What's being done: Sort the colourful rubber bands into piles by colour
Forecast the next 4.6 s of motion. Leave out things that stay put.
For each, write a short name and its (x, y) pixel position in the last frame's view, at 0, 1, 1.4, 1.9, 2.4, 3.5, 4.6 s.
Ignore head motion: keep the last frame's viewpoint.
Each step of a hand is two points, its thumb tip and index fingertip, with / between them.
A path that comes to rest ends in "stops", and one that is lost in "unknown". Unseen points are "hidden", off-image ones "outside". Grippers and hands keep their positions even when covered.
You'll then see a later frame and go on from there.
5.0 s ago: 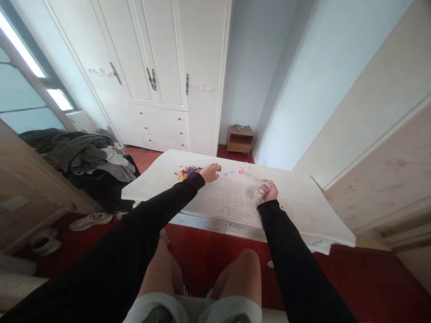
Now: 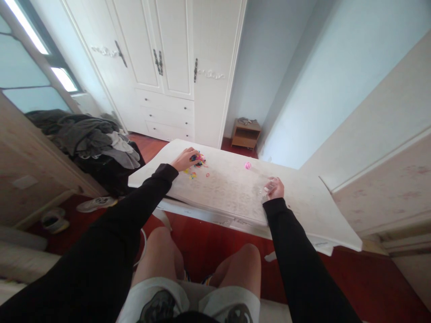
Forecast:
left hand: (200, 161)/(200, 159) (202, 168)/(202, 166) (198, 161)/(198, 161) (189, 162)/(191, 157) (190, 150)/(195, 151) (205, 162)/(205, 165) (202, 167)/(204, 168)

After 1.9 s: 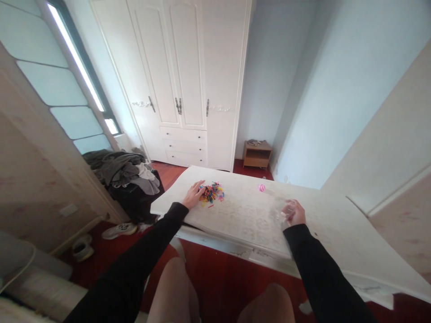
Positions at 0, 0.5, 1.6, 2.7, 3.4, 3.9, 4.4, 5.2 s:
pile of colourful rubber bands: (211, 194) (211, 193) (213, 195) (204, 192) (204, 189) (204, 192) stops
left hand: (204, 187)/(206, 181) (204, 175)/(209, 176) (219, 186)/(218, 188) (216, 191)/(217, 191) (214, 201)/(219, 197) (192, 185)/(193, 179) unknown

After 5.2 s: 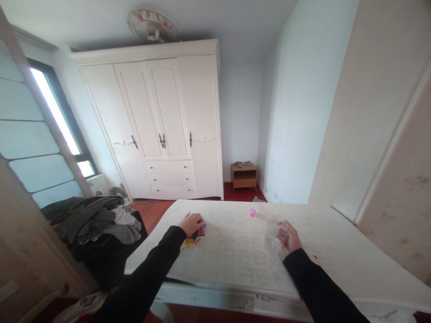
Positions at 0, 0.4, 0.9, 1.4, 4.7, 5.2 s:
clear plastic jar: (276, 240) (276, 240) (277, 239) (277, 239) (337, 226) (274, 208)
left hand: (204, 222)/(204, 225) (201, 238)/(201, 223) (199, 226)/(199, 223) (196, 234)/(195, 217) unknown
right hand: (280, 226)/(279, 225) (279, 226)/(278, 225) (279, 225)/(278, 225) (280, 225)/(279, 225) (329, 231)/(333, 230) (265, 212)/(272, 208)

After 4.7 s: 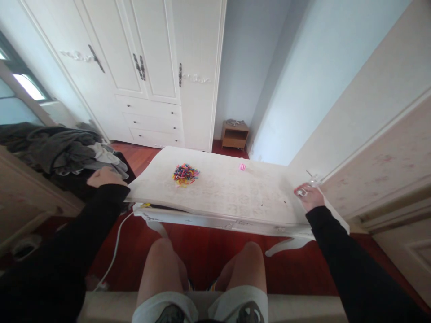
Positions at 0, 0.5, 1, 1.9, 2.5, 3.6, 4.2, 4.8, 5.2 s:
clear plastic jar: (309, 184) (262, 166) (271, 167) (264, 167) stops
blue rubber band: hidden hidden hidden hidden (198, 172) (211, 164) hidden hidden hidden
right hand: (301, 186)/(304, 186) (254, 168)/(260, 166) (262, 170)/(276, 164) (210, 167)/(209, 167) (201, 173)/(199, 174) (214, 165)/(214, 167) (200, 172)/(197, 171) (197, 174)/(195, 173) (197, 175)/(194, 174)

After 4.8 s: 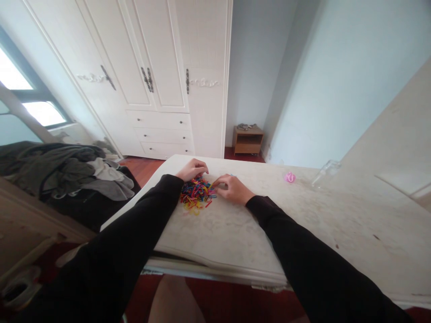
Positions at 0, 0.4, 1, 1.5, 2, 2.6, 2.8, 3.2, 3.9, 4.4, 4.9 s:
yellow rubber band: hidden (213, 186) (232, 186) (231, 187) (231, 187) (231, 187) (231, 187) (231, 187) (231, 187) (231, 187) (227, 192)
red rubber band: (208, 204) (208, 204) (208, 204) (208, 204) (208, 204) (208, 204) (208, 204) (209, 203) (216, 189) (227, 211) (227, 211)
right hand: (215, 190)/(211, 189) (215, 191)/(211, 190) (226, 176)/(232, 188) (240, 178)/(236, 177) (235, 180)/(229, 179) (231, 189)/(228, 192) (230, 193)/(226, 195) (211, 203)/(209, 206) (219, 192)/(215, 189) (231, 195)/(228, 193) (230, 189)/(228, 192)

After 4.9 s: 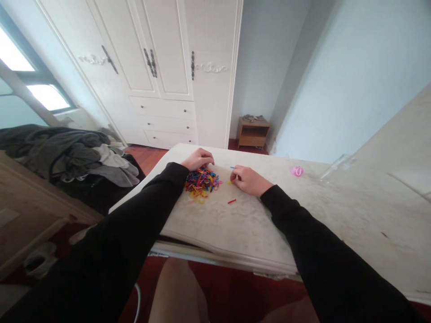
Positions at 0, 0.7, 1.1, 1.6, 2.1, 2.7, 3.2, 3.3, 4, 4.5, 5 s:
pink rubber band: hidden hidden (220, 182) (220, 182) (219, 182) (219, 183) (221, 180) (225, 173) (260, 170) stops
right hand: (235, 180)/(233, 183) (236, 201)/(233, 201) (237, 181)/(234, 182) (230, 182)/(228, 184) (224, 187)/(222, 189) (223, 188)/(220, 190) (224, 183)/(218, 182) (231, 176)/(225, 175) (261, 171)/(260, 174) stops

